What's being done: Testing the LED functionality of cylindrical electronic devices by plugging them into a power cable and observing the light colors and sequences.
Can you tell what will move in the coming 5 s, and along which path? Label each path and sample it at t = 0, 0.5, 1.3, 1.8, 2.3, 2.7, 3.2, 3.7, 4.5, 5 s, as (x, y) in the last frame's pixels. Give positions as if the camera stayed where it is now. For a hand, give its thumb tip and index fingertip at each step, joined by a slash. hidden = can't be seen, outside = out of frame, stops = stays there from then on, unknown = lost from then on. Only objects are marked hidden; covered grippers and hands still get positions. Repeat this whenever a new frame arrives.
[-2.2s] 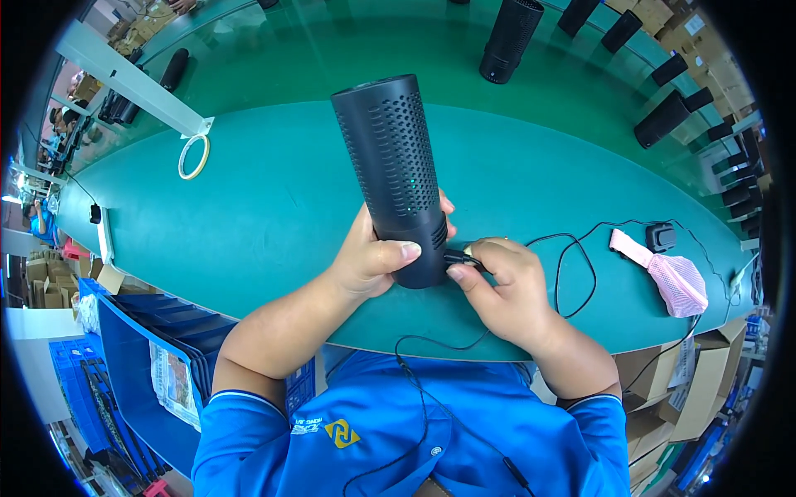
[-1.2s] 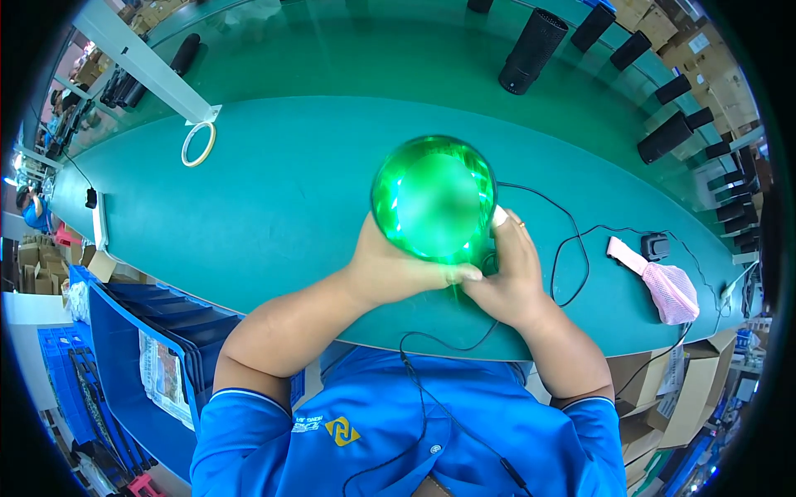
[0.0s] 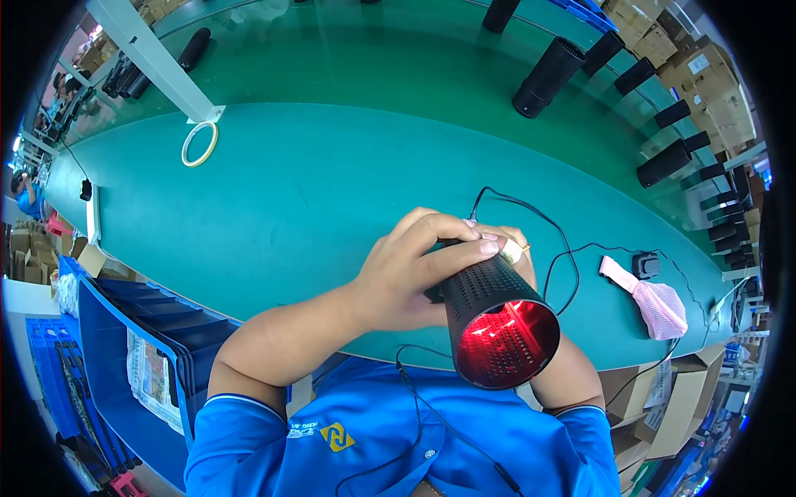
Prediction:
black perforated LED cylinder: (494, 313) (494, 315) (492, 320) (493, 320) (496, 321) (495, 320) (494, 321) (432, 328) (499, 345) (498, 343)

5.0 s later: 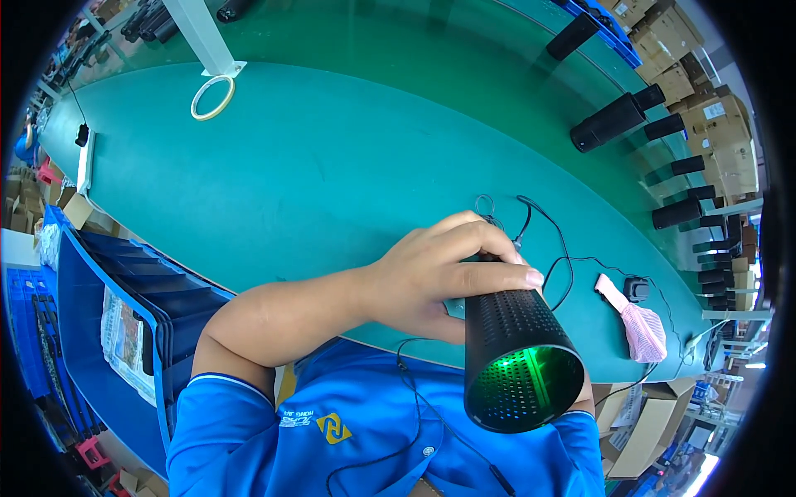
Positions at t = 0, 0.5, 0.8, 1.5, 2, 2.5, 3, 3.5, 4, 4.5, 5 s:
black perforated LED cylinder: (516, 342) (448, 162) (466, 212) (432, 167) (474, 199) (430, 37) (549, 91) stops
black perforated LED cylinder: (234, 9) (234, 9) (234, 9) (234, 9) (234, 9) (234, 9) (234, 9) (234, 9) outside (482, 88) (480, 150)
black USB power cable: (556, 226) (553, 218) (569, 230) (591, 283) (580, 268) (581, 265) (597, 265) (579, 265) (564, 250) (560, 246) (571, 257)
thin black audio cable: (417, 339) (447, 331) (452, 328) (453, 255) stops
left hand: (480, 317)/(532, 284) (473, 253)/(452, 150) (463, 280)/(468, 198) (422, 222)/(441, 156) (470, 233)/(477, 167) (451, 53)/(427, 27) (533, 93)/(509, 43) (264, 11)/(233, 3) outside (432, 144)/(463, 120) (448, 214)/(473, 164)
right hand: (483, 277)/(475, 265) (486, 291)/(475, 282) (500, 259)/(503, 245) (513, 248)/(528, 221) (471, 268)/(475, 269) (602, 242)/(580, 237) (615, 252)/(596, 250) (588, 262)/(573, 254) (582, 239)/(563, 254) (566, 231)/(542, 240) (518, 250)/(505, 267)

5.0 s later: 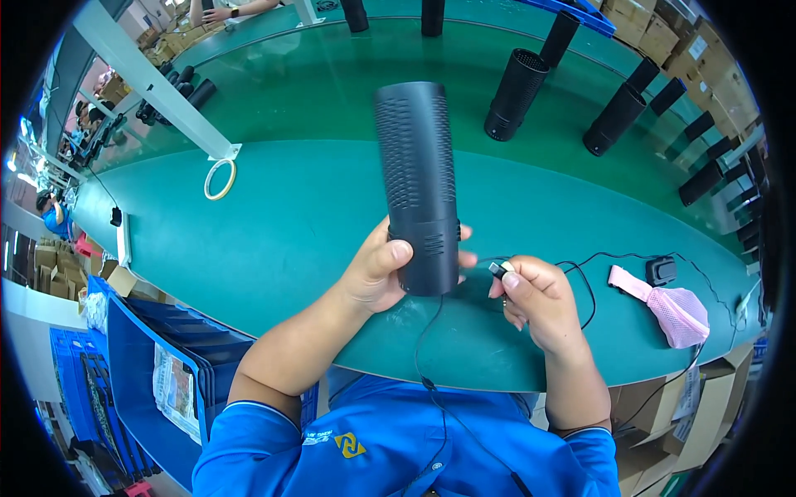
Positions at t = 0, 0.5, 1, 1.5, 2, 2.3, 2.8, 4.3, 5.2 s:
black perforated LED cylinder: (419, 186) (410, 208) (401, 226) (392, 204) (401, 207) (405, 207) (408, 209) (489, 294) (480, 319)
black USB power cable: (570, 265) (565, 261) (566, 261) (564, 268) (558, 263) (560, 261) (558, 265) (543, 238) (540, 236)
thin black audio cable: (439, 311) (439, 311) (439, 311) (421, 320) (417, 320) (419, 317) (417, 318) (391, 345) (391, 345)
left hand: (411, 253)/(446, 196) (408, 271)/(448, 198) (429, 321)/(450, 220) (422, 280)/(432, 194) (430, 278)/(437, 203) (438, 282)/(435, 211) (429, 286)/(427, 212) (457, 304)/(456, 235) (460, 307)/(466, 253)
right hand: (506, 271)/(495, 292) (490, 293)/(488, 319) (479, 304)/(484, 330) (487, 290)/(484, 280) (491, 290)/(500, 279) (483, 289)/(493, 285) (462, 297)/(473, 300) (446, 298)/(462, 238) unknown

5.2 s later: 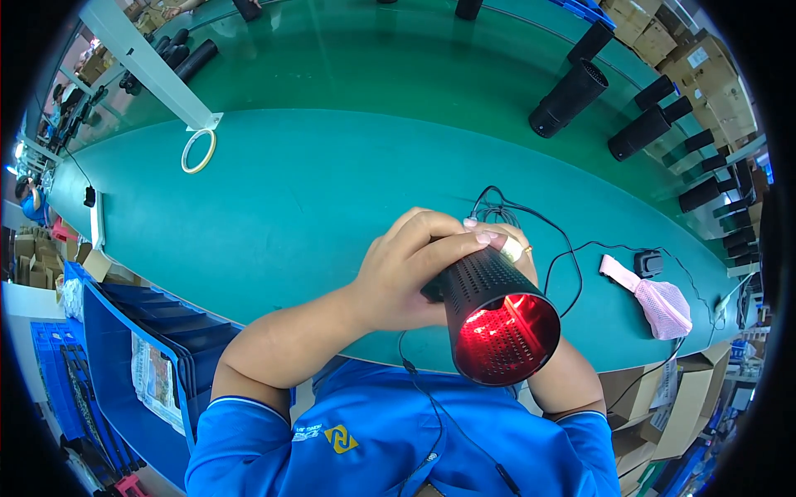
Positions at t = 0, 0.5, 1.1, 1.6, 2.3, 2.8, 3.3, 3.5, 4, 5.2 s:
black perforated LED cylinder: (494, 311) (496, 313) (493, 318) (493, 319) (493, 320) (488, 321) (457, 345) (472, 348) (505, 335) (425, 191)
thin black audio cable: (402, 337) (402, 337) (402, 337) (402, 337) (402, 337) (402, 337) (402, 337) (402, 337) (402, 337) (422, 320)

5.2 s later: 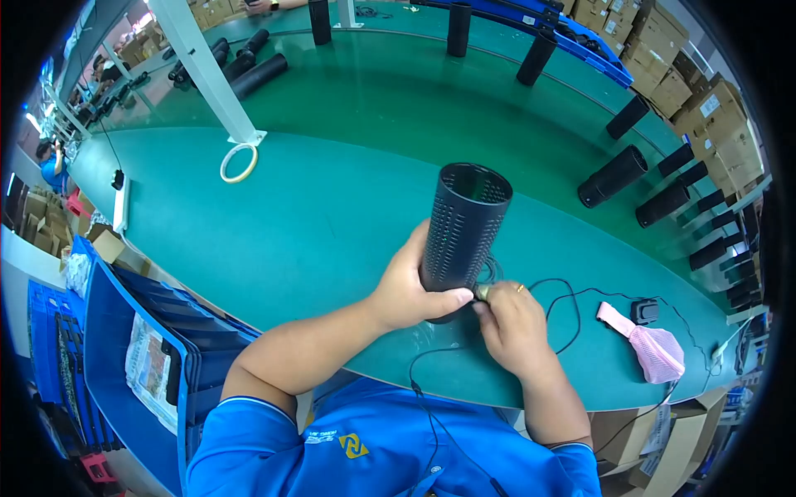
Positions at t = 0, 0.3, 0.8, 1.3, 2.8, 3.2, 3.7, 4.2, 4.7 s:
black perforated LED cylinder: (461, 240) (423, 216) (398, 185) (467, 95) (507, 123) stops
black perforated LED cylinder: (259, 76) (259, 76) (259, 76) (259, 76) (357, 66) (449, 199) (434, 231) (436, 228) (435, 285)
black USB power cable: (562, 283) (580, 314) (580, 295) (563, 274) (564, 295) (567, 297) (560, 288) (553, 282) (548, 281)
thin black audio cable: (442, 349) (487, 367) stops
left hand: (456, 283)/(449, 220) (438, 253)/(429, 201) (420, 213)/(405, 172) (482, 119)/(452, 87) (333, 91)/(361, 87) (425, 238)/(464, 209) (424, 267)/(463, 223) (411, 254)/(457, 237) (436, 307)/(454, 251)
right hand: (482, 310)/(479, 296) (533, 287)/(536, 276) (557, 277)/(551, 283) (568, 268)/(545, 269) (544, 279)/(528, 271) (525, 279)/(506, 282) (495, 298)/(490, 308) (488, 296)/(488, 312) (473, 310)/(474, 319)

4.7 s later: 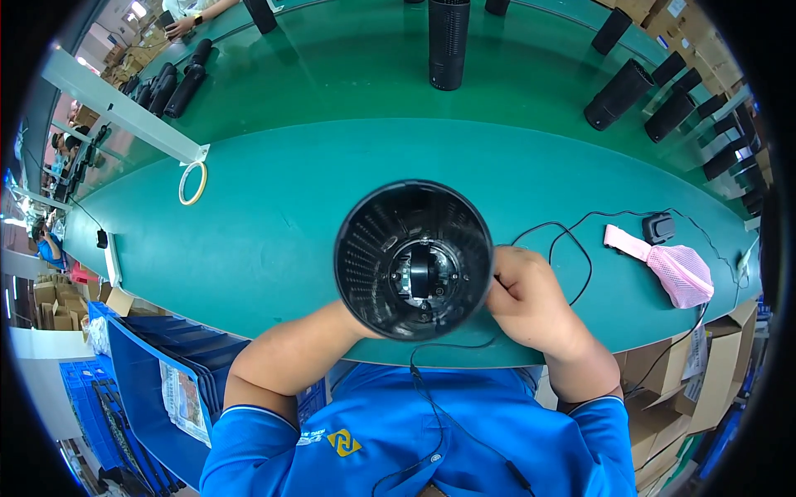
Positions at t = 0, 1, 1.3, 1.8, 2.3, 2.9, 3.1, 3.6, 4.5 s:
black perforated LED cylinder: (414, 260) (396, 195) (385, 192) (375, 187) (380, 186) (388, 183) (425, 244) (460, 316) hidden
black USB power cable: (557, 225) (553, 226) (554, 221) (549, 227) (548, 229) (557, 227) (550, 213) (525, 203) hidden
left hand: (418, 288)/(432, 212) (409, 250)/(428, 202) (409, 251)/(419, 195) (395, 248)/(419, 193) (402, 241)/(422, 193) (440, 259)/(411, 183) (450, 279)/(417, 201) (451, 282)/(452, 239) unknown
right hand: (473, 277)/(476, 287) (467, 281)/(454, 214) (463, 269)/(465, 255) (464, 277)/(475, 274) (454, 270)/(464, 274) (445, 272)/(454, 208) (437, 289)/(449, 215) (438, 271)/(450, 223) unknown

